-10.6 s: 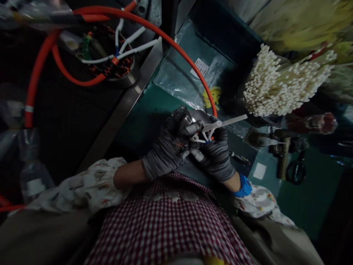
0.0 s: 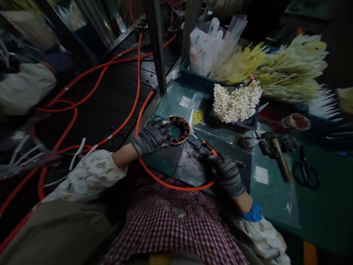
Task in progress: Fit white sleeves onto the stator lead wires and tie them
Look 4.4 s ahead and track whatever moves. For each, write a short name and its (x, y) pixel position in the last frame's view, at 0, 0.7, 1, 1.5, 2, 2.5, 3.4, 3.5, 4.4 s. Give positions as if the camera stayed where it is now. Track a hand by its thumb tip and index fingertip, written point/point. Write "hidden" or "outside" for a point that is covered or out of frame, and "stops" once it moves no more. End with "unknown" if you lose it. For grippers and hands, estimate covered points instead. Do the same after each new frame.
metal stator with orange cable and white-sleeved leads: (176, 130) (172, 145) (171, 145) (174, 147) (172, 141) (174, 142) (172, 143) stops
left hand: (171, 145)/(172, 138) (189, 138)/(193, 126) (191, 128)/(190, 122) (206, 132)/(205, 127) (199, 148)/(198, 148) (192, 113)/(191, 113) (184, 117)/(189, 114) (177, 126)/(182, 124) (157, 157)/(162, 159)

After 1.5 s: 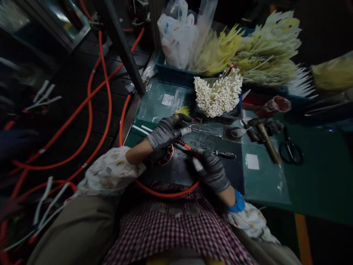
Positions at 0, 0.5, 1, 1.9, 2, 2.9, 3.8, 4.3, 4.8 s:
left hand: (192, 131)/(191, 125) (187, 151)/(186, 151) (176, 112)/(175, 111) (165, 121)/(170, 116) (159, 131)/(165, 128) (146, 166)/(152, 166) (141, 157)/(142, 154) (161, 161)/(162, 139) (161, 175)/(155, 148)
right hand: (195, 157)/(192, 149) (192, 151)/(194, 149) (179, 140)/(176, 141) (172, 154)/(173, 149) (174, 152)/(175, 148) (178, 150)/(180, 149) (154, 159)/(151, 151) (159, 162)/(155, 158) (162, 168)/(164, 176)

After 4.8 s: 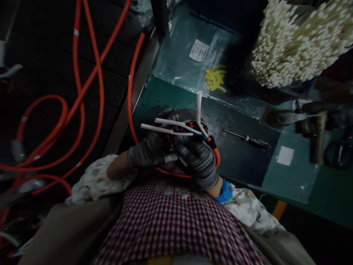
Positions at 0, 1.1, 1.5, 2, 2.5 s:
left hand: (176, 152)/(176, 120) (190, 156)/(181, 120) (189, 150)/(180, 117) stops

